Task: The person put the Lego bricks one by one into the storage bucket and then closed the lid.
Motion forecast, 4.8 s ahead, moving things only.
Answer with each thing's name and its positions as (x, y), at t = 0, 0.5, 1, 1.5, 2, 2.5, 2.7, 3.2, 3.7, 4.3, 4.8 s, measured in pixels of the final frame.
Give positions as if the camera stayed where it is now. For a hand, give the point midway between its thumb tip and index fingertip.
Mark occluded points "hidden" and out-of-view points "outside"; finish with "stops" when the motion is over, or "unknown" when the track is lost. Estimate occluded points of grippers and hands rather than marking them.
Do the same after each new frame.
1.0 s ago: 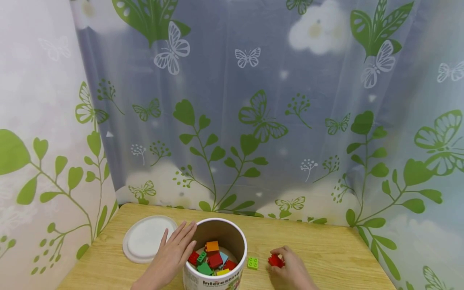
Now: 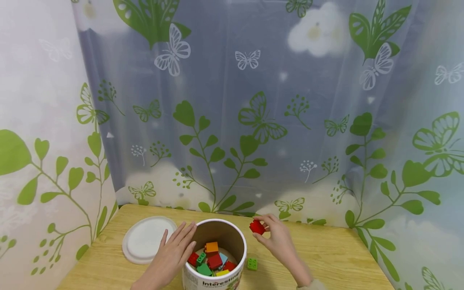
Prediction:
red Lego brick: (257, 228) (234, 226) (224, 239) (227, 252) stops
lime green Lego brick: (252, 263) (252, 263) (252, 263) (252, 263) (252, 263) (252, 263) (252, 263) (252, 260) (253, 261) (254, 243) (253, 229)
right hand: (252, 222) (231, 221) (220, 234) (223, 228) (238, 217) (246, 226) (246, 234) (247, 253) (249, 256) (250, 238) (248, 224)

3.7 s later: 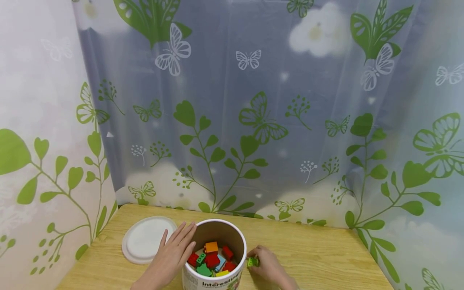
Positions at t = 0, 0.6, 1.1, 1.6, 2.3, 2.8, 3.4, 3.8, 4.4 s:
lime green Lego brick: (253, 262) (254, 243) (253, 229) (233, 231) (226, 263) stops
right hand: (249, 256) (250, 238) (249, 224) (231, 226) (223, 233) (221, 234) (210, 235) (196, 236) (181, 240)

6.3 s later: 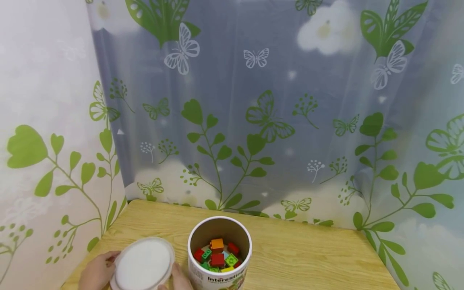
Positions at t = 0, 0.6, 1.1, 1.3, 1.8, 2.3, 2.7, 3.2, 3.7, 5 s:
round white bucket lid: (143, 265) (140, 262) (133, 253) (132, 253) (133, 244) (162, 229) (191, 225) (215, 228) (221, 231) (224, 227)
left hand: (123, 254) (120, 250) (117, 232) (116, 228) (115, 221) (140, 210) (166, 207) (189, 210) (195, 212) (197, 210)
right hand: (170, 268) (168, 260) (167, 248) (167, 247) (171, 237) (197, 218) (224, 214) (246, 216) (252, 221) (253, 218)

